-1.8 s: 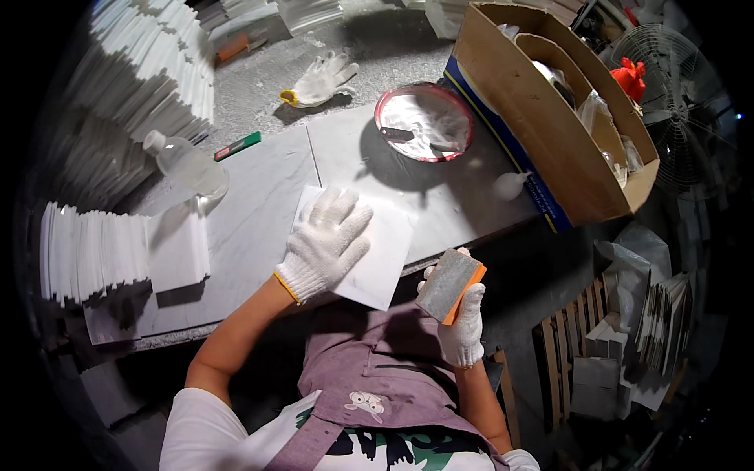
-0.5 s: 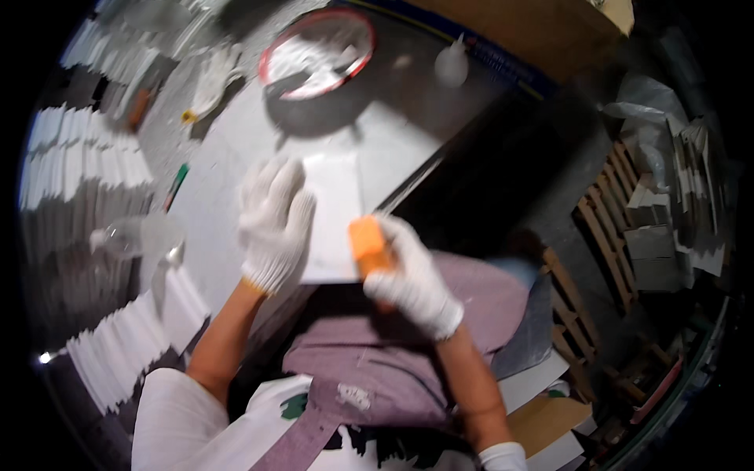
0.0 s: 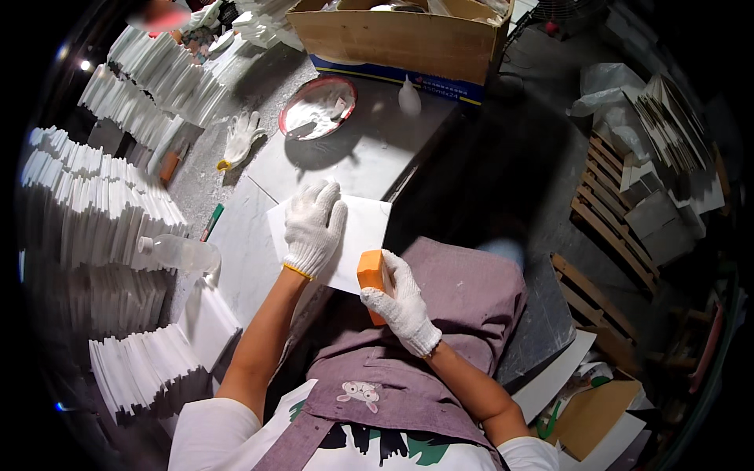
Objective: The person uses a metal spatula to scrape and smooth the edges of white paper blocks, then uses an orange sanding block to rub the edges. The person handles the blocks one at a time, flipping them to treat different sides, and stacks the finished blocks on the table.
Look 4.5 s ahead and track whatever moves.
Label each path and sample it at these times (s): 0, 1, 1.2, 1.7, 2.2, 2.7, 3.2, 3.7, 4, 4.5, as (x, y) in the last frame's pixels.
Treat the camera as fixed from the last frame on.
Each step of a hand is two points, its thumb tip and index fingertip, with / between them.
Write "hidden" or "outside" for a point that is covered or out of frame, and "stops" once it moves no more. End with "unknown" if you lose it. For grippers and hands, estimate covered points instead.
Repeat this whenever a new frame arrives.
white square tile: (346, 244) (369, 233) (370, 236) (370, 236) (371, 238) (367, 245) stops
orange sanding block: (373, 280) (419, 242) (415, 249) (433, 221) (431, 265) (427, 214) (433, 224) (425, 217) (423, 214) (434, 224)
left hand: (340, 205)/(335, 188) (381, 202)/(374, 179) (379, 204)/(374, 181) (382, 207)/(375, 183) (386, 207)/(380, 186) (384, 205)/(382, 189) (387, 203)/(381, 191) stops
right hand: (361, 290)/(379, 253) (418, 234)/(438, 220) (414, 236)/(440, 217) (428, 219)/(447, 209) (441, 243)/(446, 228) (428, 211)/(426, 197) (426, 222)/(428, 202) (425, 217)/(426, 198) (421, 215)/(424, 196) (428, 224)/(429, 200)

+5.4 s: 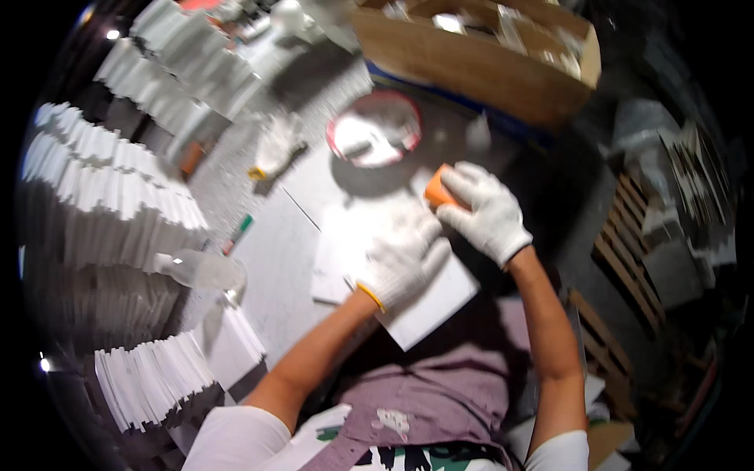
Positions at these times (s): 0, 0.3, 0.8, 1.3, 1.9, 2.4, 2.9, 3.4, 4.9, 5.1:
white square tile: (415, 283) (414, 284) (422, 274) (421, 281) (421, 281) (423, 281) (418, 276) (418, 271) (408, 268) (409, 271)
orange sanding block: (443, 191) (421, 184) (548, 247) (460, 306) (472, 293) (483, 278) (477, 196) (431, 178) stops
left hand: (443, 246)/(439, 229) (440, 241)/(431, 224) (434, 231)/(427, 219) (435, 229)/(426, 216) (436, 230)/(428, 217) (435, 228)/(426, 217) (426, 226)/(422, 204) (420, 225)/(413, 203) (412, 217)/(406, 198) (411, 219)/(408, 202)
right hand: (447, 211)/(451, 174) (425, 204)/(425, 166) (548, 257)/(545, 236) (467, 306)/(491, 281) (476, 293)/(496, 274) (481, 289)/(495, 270) (473, 224)/(491, 184) (513, 195)/(530, 175) (533, 273)/(549, 272) (533, 276)/(538, 275)

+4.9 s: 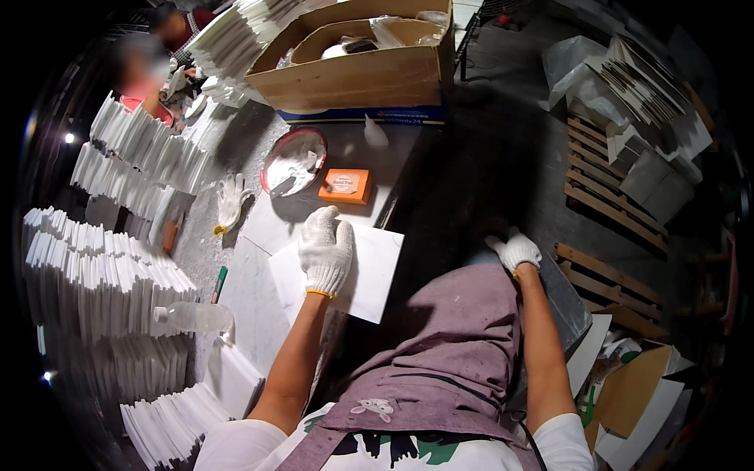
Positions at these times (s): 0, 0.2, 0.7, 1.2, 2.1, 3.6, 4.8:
white square tile: (356, 270) (354, 272) (360, 268) (361, 265) (362, 271) (333, 273) (329, 270)
left hand: (343, 226)/(333, 212) (341, 227)/(334, 214) (349, 227)/(338, 213) (348, 225)/(338, 213) (346, 226)/(337, 213) (312, 265)/(299, 253) (311, 265)/(297, 255)
right hand: (489, 238)/(509, 232) (490, 241)/(499, 239) (484, 275)/(493, 273) (413, 251)/(411, 253) (413, 254)/(409, 267) (347, 285)/(365, 292) (357, 286)/(375, 292)

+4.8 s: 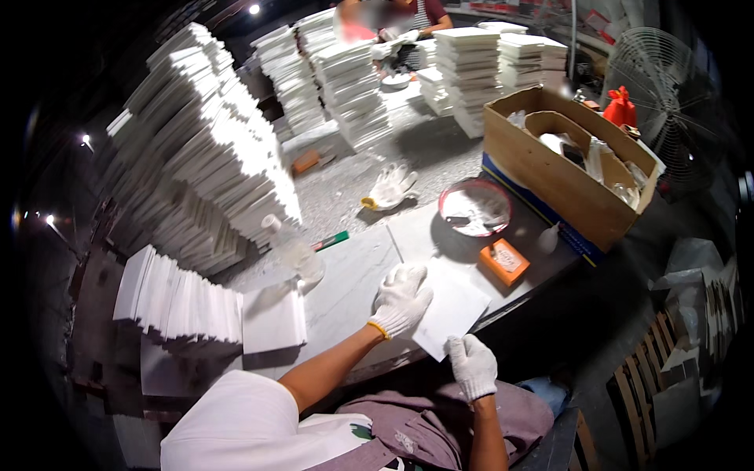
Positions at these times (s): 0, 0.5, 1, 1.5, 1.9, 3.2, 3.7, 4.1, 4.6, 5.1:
spare white glove with yellow cuff: (390, 188) (390, 188) (391, 188) (388, 189) (497, 340) (530, 352) (516, 354) (505, 360) stops
clear plastic water bottle: (295, 252) (295, 252) (295, 252) (295, 252) (295, 252) (295, 252) (295, 252) (291, 251) (376, 267) (434, 293)
left hand: (429, 293)/(423, 276) (484, 380)/(492, 355) (381, 213)/(381, 191) (388, 200)/(387, 196) (484, 382)/(500, 373) (451, 401)/(447, 392) (331, 299)/(303, 279) (300, 251)/(277, 240) (381, 284)/(364, 239) (416, 299)/(437, 267)
right hand: (453, 338)/(457, 351) (499, 351)/(474, 350) (499, 360)/(470, 350) (505, 371)/(484, 352) (513, 369)/(519, 332) (546, 360)/(550, 349) (540, 351)/(535, 345) (531, 352)/(527, 348) (526, 353)/(523, 350) (525, 351)/(522, 347)

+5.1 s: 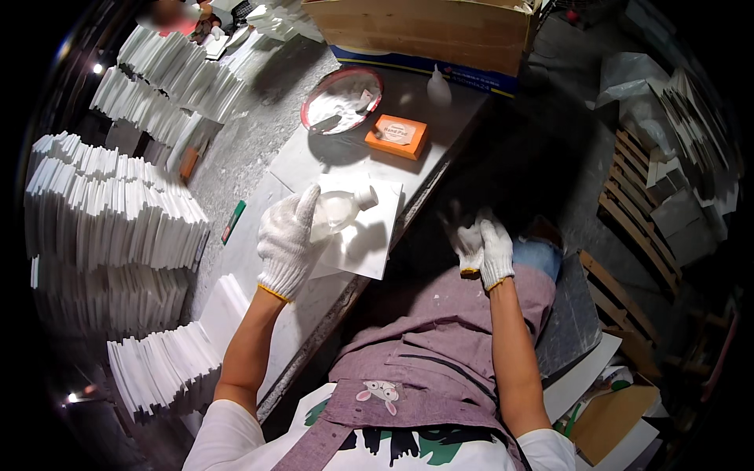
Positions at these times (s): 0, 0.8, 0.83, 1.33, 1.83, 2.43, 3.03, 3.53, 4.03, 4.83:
spare white glove with yellow cuff: (467, 244) (467, 244) (467, 244) (472, 242) (471, 249) (471, 232) (402, 205) (392, 193) (400, 211) (395, 205)
clear plastic water bottle: (332, 213) (344, 201) (344, 202) (269, 205) (227, 252) (216, 252) stops
left hand: (326, 228)/(319, 186) (325, 222)/(331, 168) (324, 222)/(327, 169) (292, 221)/(250, 203) (245, 242)/(214, 250) (308, 265)/(284, 243) (368, 214)/(357, 189) stops
right hand: (483, 220)/(479, 217) (484, 219)/(480, 213) (484, 219)/(480, 213) (484, 221)/(482, 209) (484, 222)/(481, 217) (482, 217)/(492, 198) (417, 203)/(404, 192) (413, 198)/(400, 188) (418, 213)/(406, 203) (413, 207)/(405, 201)

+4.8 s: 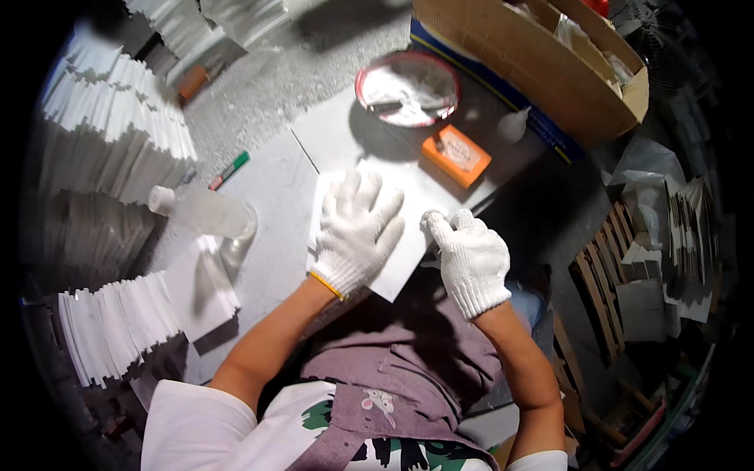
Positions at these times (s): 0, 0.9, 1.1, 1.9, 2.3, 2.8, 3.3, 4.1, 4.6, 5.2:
spare white glove with yellow cuff: (428, 224) (423, 208) (426, 230) (430, 249) (436, 250) (432, 225) (417, 216) (422, 225) (428, 234) (424, 227)
right hand: (445, 233)/(439, 223) (434, 219)/(428, 213) (435, 238)/(427, 233) (439, 256)/(428, 244) (450, 263)/(440, 242) (442, 246)/(436, 225) (429, 231)/(422, 224) (438, 241)/(424, 228) (443, 244)/(430, 231) (441, 247)/(430, 231)

